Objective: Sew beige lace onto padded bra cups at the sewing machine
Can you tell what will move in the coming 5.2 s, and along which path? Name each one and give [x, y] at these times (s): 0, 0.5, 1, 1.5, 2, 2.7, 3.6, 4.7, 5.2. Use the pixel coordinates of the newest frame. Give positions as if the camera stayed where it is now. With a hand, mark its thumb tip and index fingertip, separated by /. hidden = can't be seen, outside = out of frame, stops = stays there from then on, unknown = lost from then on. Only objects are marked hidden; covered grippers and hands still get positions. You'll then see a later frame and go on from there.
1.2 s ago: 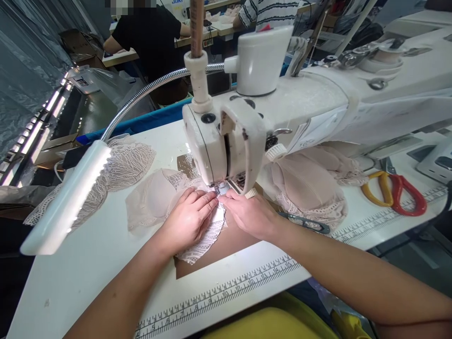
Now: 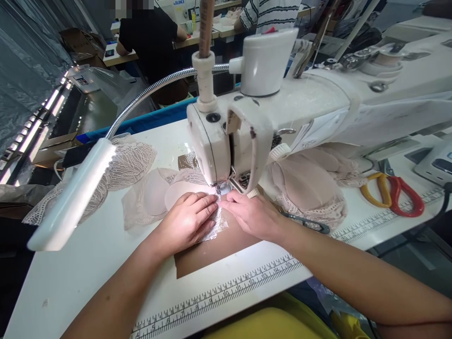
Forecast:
left hand: [213, 221]/[221, 206] [216, 216]/[222, 200] [216, 223]/[219, 212] [213, 218]/[212, 221] [214, 225]/[217, 227] [214, 229]/[218, 227] [211, 215]/[219, 205] [212, 213]/[221, 201] [211, 209]/[220, 200]
right hand: [232, 207]/[220, 205] [233, 204]/[223, 202] [236, 213]/[224, 215] [237, 220]/[227, 224] [227, 240]/[223, 231] [231, 239]/[225, 233] [237, 230]/[228, 229] [237, 214]/[225, 214] [237, 205]/[222, 199]

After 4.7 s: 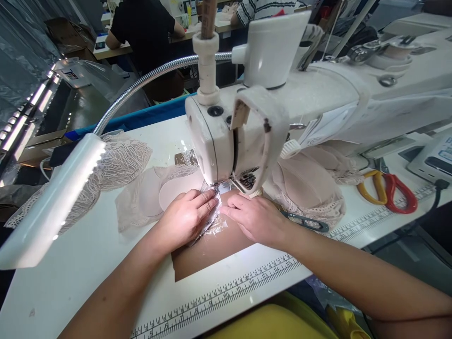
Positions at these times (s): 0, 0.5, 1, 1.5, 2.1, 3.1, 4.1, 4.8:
padded beige bra cup with lace: [188, 198] [187, 194] [186, 194] [198, 213] [195, 210] [190, 201] [184, 192] [156, 202]
left hand: [210, 213]/[220, 201] [209, 209]/[219, 199] [205, 205]/[214, 193] [207, 220]/[207, 205] [219, 224]/[223, 206] [216, 216]/[220, 200] [202, 206]/[213, 197] [191, 202]/[198, 198]
right hand: [237, 214]/[224, 213] [237, 205]/[221, 199] [236, 205]/[220, 199] [239, 204]/[226, 201] [233, 211]/[227, 212] [231, 216]/[225, 214] [230, 215]/[221, 209] [265, 227]/[257, 221]

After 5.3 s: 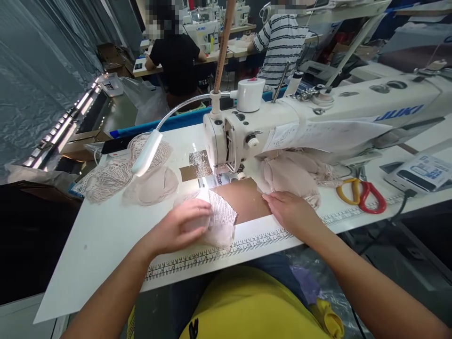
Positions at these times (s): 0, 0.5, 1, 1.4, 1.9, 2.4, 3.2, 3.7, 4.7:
padded beige bra cup with lace: [210, 217] [206, 217] [205, 225] [208, 227] [211, 230] [212, 212] [210, 214] [207, 205] [201, 197]
black thread snips: hidden [263, 197] [217, 196] [220, 197] [224, 196] [228, 196] [227, 196] [227, 197] [225, 201]
left hand: [205, 227]/[216, 214] [203, 197]/[203, 193] [206, 203]/[212, 202] [210, 203]/[211, 208] [214, 203]/[216, 208] [204, 182]/[201, 185] [215, 200]/[218, 184] [207, 194]/[216, 183] [214, 192]/[218, 188]
right hand: [272, 203]/[264, 198] [261, 201]/[254, 196] [212, 201]/[203, 196] [213, 201]/[212, 201] [212, 203]/[219, 201] [231, 197]/[222, 192] [230, 197]/[225, 193] [230, 197]/[225, 195] [231, 198]/[221, 192]

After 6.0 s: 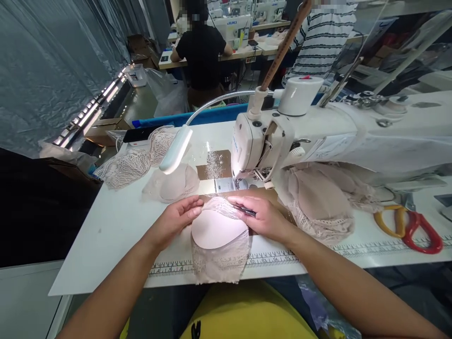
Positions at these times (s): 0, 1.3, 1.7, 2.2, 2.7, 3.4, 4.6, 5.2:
padded beige bra cup with lace: [219, 237] [251, 239] [252, 237] [253, 239] [255, 241] [257, 246] stops
padded beige bra cup with lace: [172, 184] [197, 232] [199, 238] [201, 238] [204, 243] [201, 238] stops
black thread snips: [244, 209] [224, 200] [227, 201] stops
left hand: [202, 209]/[203, 196] [208, 206]/[212, 198] [217, 207]/[213, 212] [218, 207]/[215, 214] [209, 218]/[214, 212] [213, 212]/[214, 202] [219, 206]/[212, 209] [221, 209]/[211, 211]
right hand: [240, 213]/[226, 199] [213, 204]/[222, 212] [224, 198]/[218, 197] [220, 207]/[215, 202] [219, 206]/[218, 204] [218, 207]/[219, 212] [219, 207]/[217, 205] [220, 203]/[220, 203]

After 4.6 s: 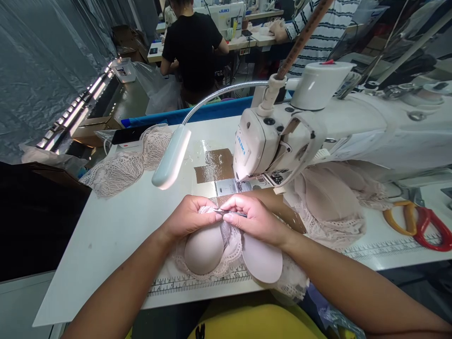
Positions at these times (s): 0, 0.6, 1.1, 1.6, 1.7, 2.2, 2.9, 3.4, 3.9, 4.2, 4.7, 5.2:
padded beige bra cup with lace: [206, 247] [209, 250] [219, 252] [238, 219] [243, 216] [248, 203] [248, 197] [242, 194] [239, 190] [237, 187] [236, 184] [198, 203]
black thread snips: [231, 213] [233, 210] [238, 209] [253, 208] [253, 205] [248, 208] [247, 208] [247, 207] [246, 209] [247, 209] [250, 206] [281, 225]
left hand: [223, 215]/[216, 217] [225, 217]/[214, 219] [223, 212]/[218, 218] [226, 189]/[227, 185] [229, 200]/[229, 191] [236, 212]/[241, 198] [238, 207]/[241, 191] [236, 204]/[239, 188] [232, 205]/[242, 194] [234, 202]/[242, 193] [234, 199]/[239, 191] [227, 200]/[226, 197]
right hand: [224, 216]/[221, 213] [224, 211]/[224, 210] [228, 213]/[235, 212] [254, 207]/[249, 210] [253, 206]/[249, 208] [258, 208]/[244, 199] [257, 209]/[246, 201] [256, 209]/[242, 196] [257, 210]/[244, 199] [257, 209]/[244, 199] [257, 207]/[249, 201] [273, 225]/[282, 233]

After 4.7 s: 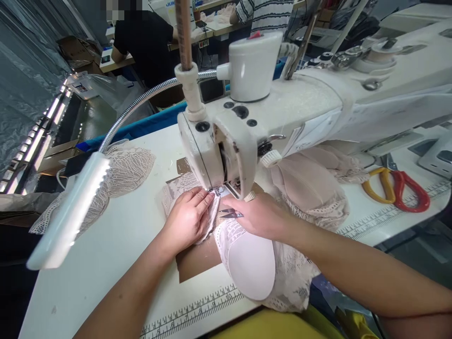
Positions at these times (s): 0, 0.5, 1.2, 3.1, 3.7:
padded beige bra cup with lace: [259, 266] [256, 267] [36, 199] [140, 176] [140, 176]
padded beige bra cup with lace: [190, 209] [155, 239] outside [86, 244] [86, 244]
black thread snips: [230, 214] [262, 231] hidden [362, 220] [345, 206]
stack of beige bra cups with lace: [310, 191] [310, 191] [310, 191] [332, 217] [301, 217]
left hand: [211, 210]/[216, 199] [202, 215]/[204, 209] [5, 232]/[11, 225] [304, 155]/[295, 149] [287, 176]/[266, 161]
right hand: [237, 213]/[229, 207] [254, 233]/[265, 239] [92, 196]/[78, 198] [348, 228]/[331, 203] [332, 206]/[325, 208]

